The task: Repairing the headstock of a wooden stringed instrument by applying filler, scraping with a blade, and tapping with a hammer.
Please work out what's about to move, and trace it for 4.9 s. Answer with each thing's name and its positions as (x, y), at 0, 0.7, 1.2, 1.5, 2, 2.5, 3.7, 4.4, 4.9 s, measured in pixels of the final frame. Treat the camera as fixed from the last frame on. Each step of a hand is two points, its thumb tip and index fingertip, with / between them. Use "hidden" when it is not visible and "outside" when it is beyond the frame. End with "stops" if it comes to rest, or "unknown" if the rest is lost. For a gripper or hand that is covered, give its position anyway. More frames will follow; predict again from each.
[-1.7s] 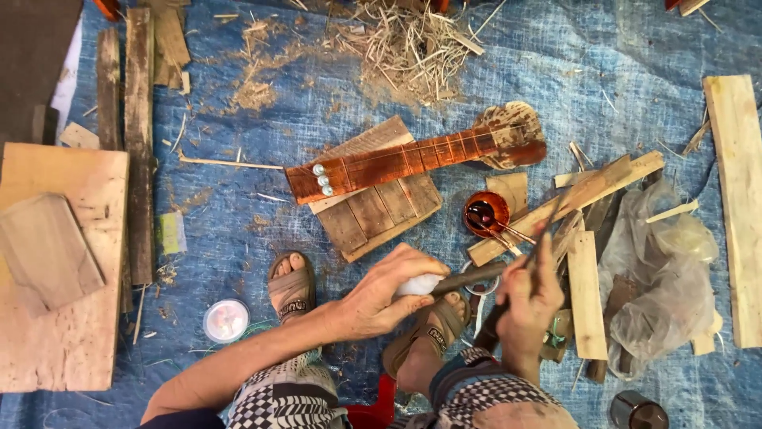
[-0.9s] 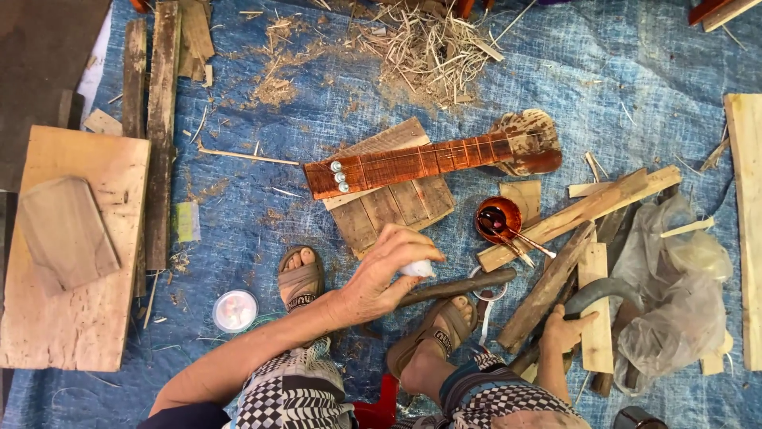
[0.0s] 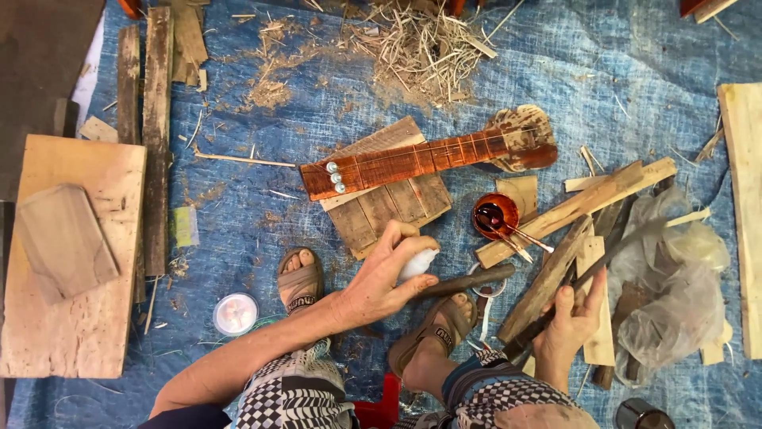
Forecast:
small white glue bottle: (418, 263) (397, 258) (380, 251) (368, 239) (365, 223) (368, 219) stops
curved dark machete: (592, 271) (589, 341) (580, 343) stops
left hand: (434, 277)/(436, 243) (409, 275)/(413, 242) (389, 265)/(388, 232) (368, 253)/(354, 223) (331, 224)/(326, 216) (330, 226)/(325, 218) (330, 189)/(331, 203) (326, 194)/(328, 207) (329, 196)/(331, 208)
right hand: (563, 289)/(600, 266) (562, 330)/(590, 338) (380, 272)/(382, 240) (367, 259)/(371, 237) (363, 237)/(371, 226) (367, 231)/(376, 222) (369, 233)/(379, 224) stops

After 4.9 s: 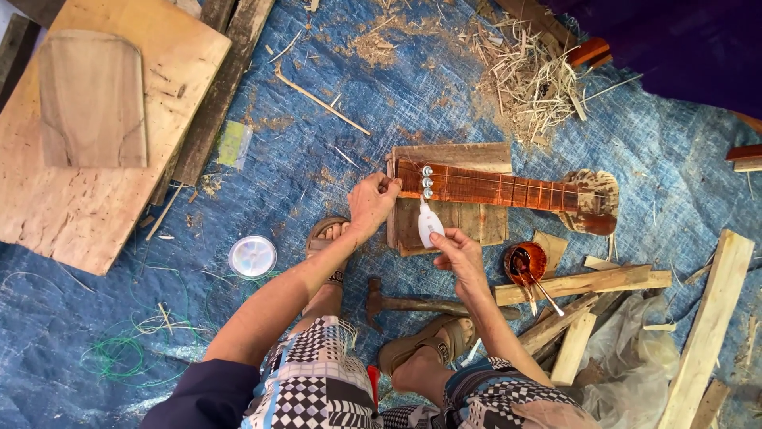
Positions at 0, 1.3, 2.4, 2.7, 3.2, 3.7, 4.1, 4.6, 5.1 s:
small white glue bottle: (430, 225) (425, 231) (499, 284) (495, 280) (493, 276) (475, 263) stops
wooden stringed instrument: (510, 191) (508, 189) (524, 194) stops
right hand: (431, 235)/(435, 234) (424, 244)/(431, 236) (493, 288)/(509, 282) (489, 282)/(508, 276) (489, 279)/(505, 272) (475, 264)/(487, 257) (471, 265)/(482, 256) (481, 281)/(494, 268) (541, 369)/(556, 363)

